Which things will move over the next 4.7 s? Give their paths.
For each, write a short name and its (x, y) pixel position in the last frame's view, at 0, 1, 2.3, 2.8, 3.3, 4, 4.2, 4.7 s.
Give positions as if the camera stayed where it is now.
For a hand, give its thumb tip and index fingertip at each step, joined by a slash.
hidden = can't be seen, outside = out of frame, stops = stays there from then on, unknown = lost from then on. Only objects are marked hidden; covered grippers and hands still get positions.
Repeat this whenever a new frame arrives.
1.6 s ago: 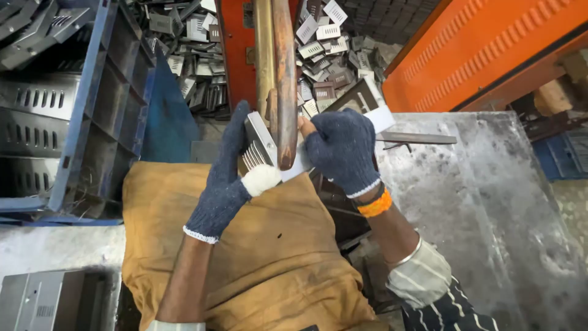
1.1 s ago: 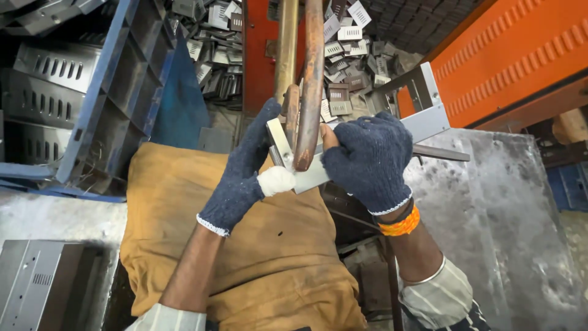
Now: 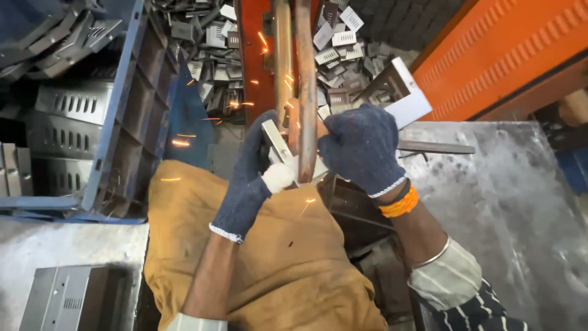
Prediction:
grey sheet-metal chassis with louvered side: (354, 124) (281, 245) (226, 126) (233, 124) (245, 112) (244, 174) (269, 207) (481, 238)
left hand: (290, 168)/(269, 117) (243, 234)/(248, 222) (287, 139)/(268, 133) (290, 137)/(271, 133) (304, 127)/(278, 120) (297, 179)/(279, 175) (322, 205)/(302, 212) (502, 266)/(502, 233)
right hand: (323, 134)/(336, 140) (346, 206)/(347, 226) (305, 179)/(322, 127) (300, 175)/(318, 127) (331, 147)/(329, 120) (330, 208)/(343, 148) (369, 216)/(350, 160) (528, 204)/(507, 229)

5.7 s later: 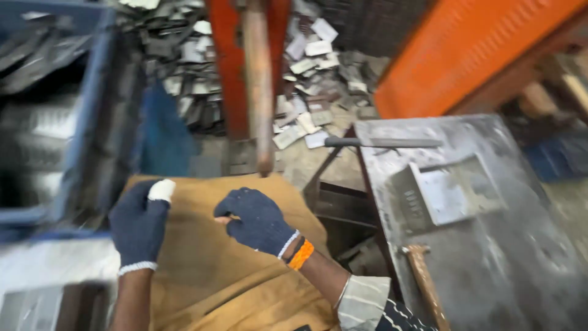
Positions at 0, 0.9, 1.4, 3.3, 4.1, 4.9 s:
grey perforated sheet-metal chassis: (51, 308) (51, 308) (51, 308) (302, 61) (296, 148) (294, 137)
louvered metal side panel: (33, 158) (33, 158) (33, 158) (33, 158) (33, 158) outside
left hand: (165, 188)/(162, 184) (91, 233)/(95, 217) (144, 243)/(135, 221) (322, 283)/(308, 244) (193, 187)/(198, 175) (31, 111)/(9, 116)
right hand: (221, 220)/(221, 216) (151, 267)/(149, 261) (156, 265)/(150, 256) (249, 304)/(262, 281) (297, 178)/(298, 161) (293, 174)/(304, 150)

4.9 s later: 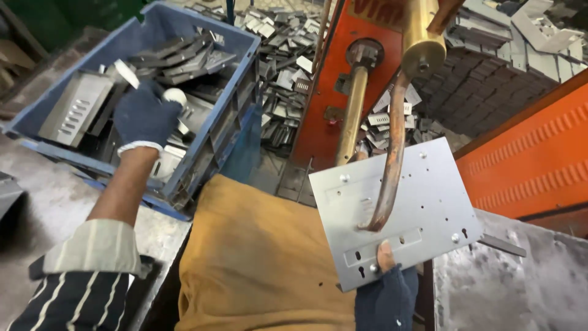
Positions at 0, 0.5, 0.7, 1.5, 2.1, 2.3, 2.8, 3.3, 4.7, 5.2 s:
grey perforated sheet-metal chassis: (395, 211) (391, 214) (394, 215) (392, 213) (404, 175) (410, 174) (405, 171) (406, 171) (411, 166) (407, 178)
louvered metal side panel: (152, 97) (258, 201) (308, 234) (323, 235) (335, 193) (341, 188) (341, 181) (338, 178) (341, 176) hidden
left hand: (181, 102)/(162, 100) (245, 196)/(276, 202) (284, 212)/(310, 226) (315, 224)/(316, 196) (351, 217)/(322, 162) (353, 220)/(321, 159) (355, 212)/(322, 158) (355, 213)/(320, 160) (357, 215)/(322, 159) (317, 194)/(308, 161)
right hand: (387, 250)/(399, 227) (379, 250)/(391, 226) (379, 254)/(387, 233) (384, 254)/(389, 229) (396, 211)/(398, 196) (398, 208)/(400, 191) (395, 200)/(392, 195) (394, 201)/(395, 191) (395, 200)/(396, 186) (409, 217)/(410, 197)

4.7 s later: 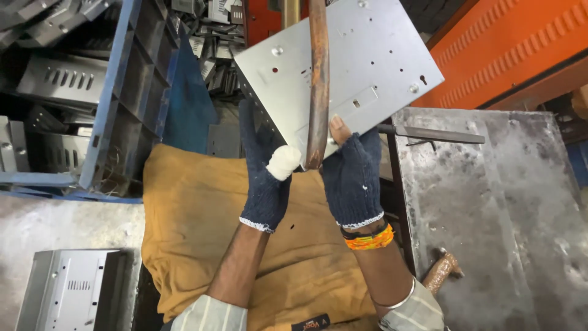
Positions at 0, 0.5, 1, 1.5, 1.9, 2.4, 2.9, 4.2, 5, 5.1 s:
grey perforated sheet-metal chassis: (338, 75) (337, 91) (348, 111) (363, 98) (362, 98) (362, 95) (355, 104) (316, 91) (310, 92) (329, 94)
left hand: (297, 150)/(249, 98) (250, 139)/(236, 105) (281, 167)/(284, 131) (289, 168)/(296, 141) (292, 168)/(299, 141) (289, 165)/(294, 147) (291, 175)/(298, 154) (264, 173)/(251, 140) (250, 166)/(244, 147) (270, 169)/(255, 145)
right hand: (335, 122)/(336, 105) (353, 136)/(352, 113) (392, 128)/(372, 114) (397, 126)/(387, 100) (395, 128)/(385, 103) (389, 121)/(386, 96) (387, 126)/(384, 97) (359, 109)/(348, 86) (359, 115)/(348, 85) (372, 116)/(358, 93)

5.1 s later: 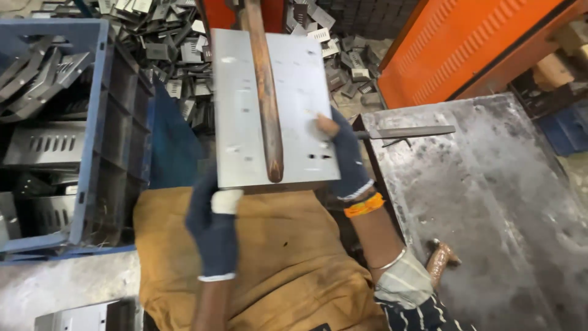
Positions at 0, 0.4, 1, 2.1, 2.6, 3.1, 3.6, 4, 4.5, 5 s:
grey perforated sheet-metal chassis: (274, 109) (289, 190) (314, 141) (309, 143) (302, 174) (246, 244) (247, 226) (191, 197) (178, 148) (180, 139)
louvered metal side panel: hidden (243, 180) (240, 167) (244, 166) (224, 198) (250, 250) (254, 234) (271, 202) (271, 153) (273, 151)
left hand: (229, 188)/(213, 168) (230, 175)/(214, 152) (256, 189)/(229, 133) (243, 156)/(228, 125) (222, 190)/(212, 147) (159, 241)/(195, 219) (181, 235)/(186, 245) (228, 192)/(214, 190) (230, 147)/(211, 149) (238, 146)/(217, 143)
right hand: (318, 122)/(305, 103) (290, 148)/(298, 148) (275, 137)/(302, 153) (273, 144)/(296, 156) (264, 173)/(285, 190) (312, 198)/(314, 215) (323, 208)/(313, 198) (305, 193)/(298, 165) (257, 182)/(268, 121) (259, 185)/(268, 125)

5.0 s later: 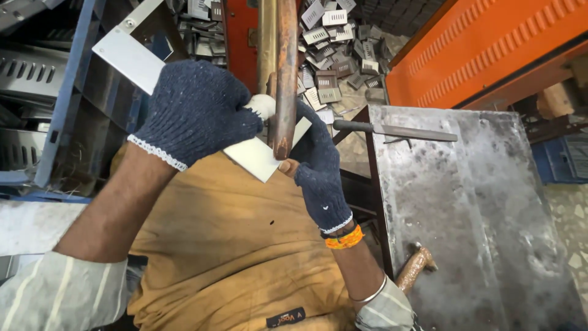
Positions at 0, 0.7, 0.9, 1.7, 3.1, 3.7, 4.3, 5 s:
grey perforated sheet-metal chassis: (198, 101) (204, 90) (208, 87) (217, 162) (451, 210) (451, 210) hidden hidden
louvered metal side panel: (298, 134) (298, 125) (297, 126) (309, 174) hidden hidden hidden hidden
grey bent sheet-metal chassis: hidden hidden hidden hidden hidden outside (149, 239) (233, 191)
left hand: (260, 122)/(237, 114) (262, 112)/(238, 104) (273, 108)/(238, 100) (284, 157)/(263, 165) (237, 216)/(235, 207) outside outside (53, 103)/(56, 97)
right hand: (277, 169)/(296, 104) (291, 135)/(299, 94) (297, 126)/(300, 93) (326, 161)/(315, 141) (287, 211)/(282, 198) (147, 304)/(139, 292) (202, 248)/(186, 228) (269, 222)/(269, 192)

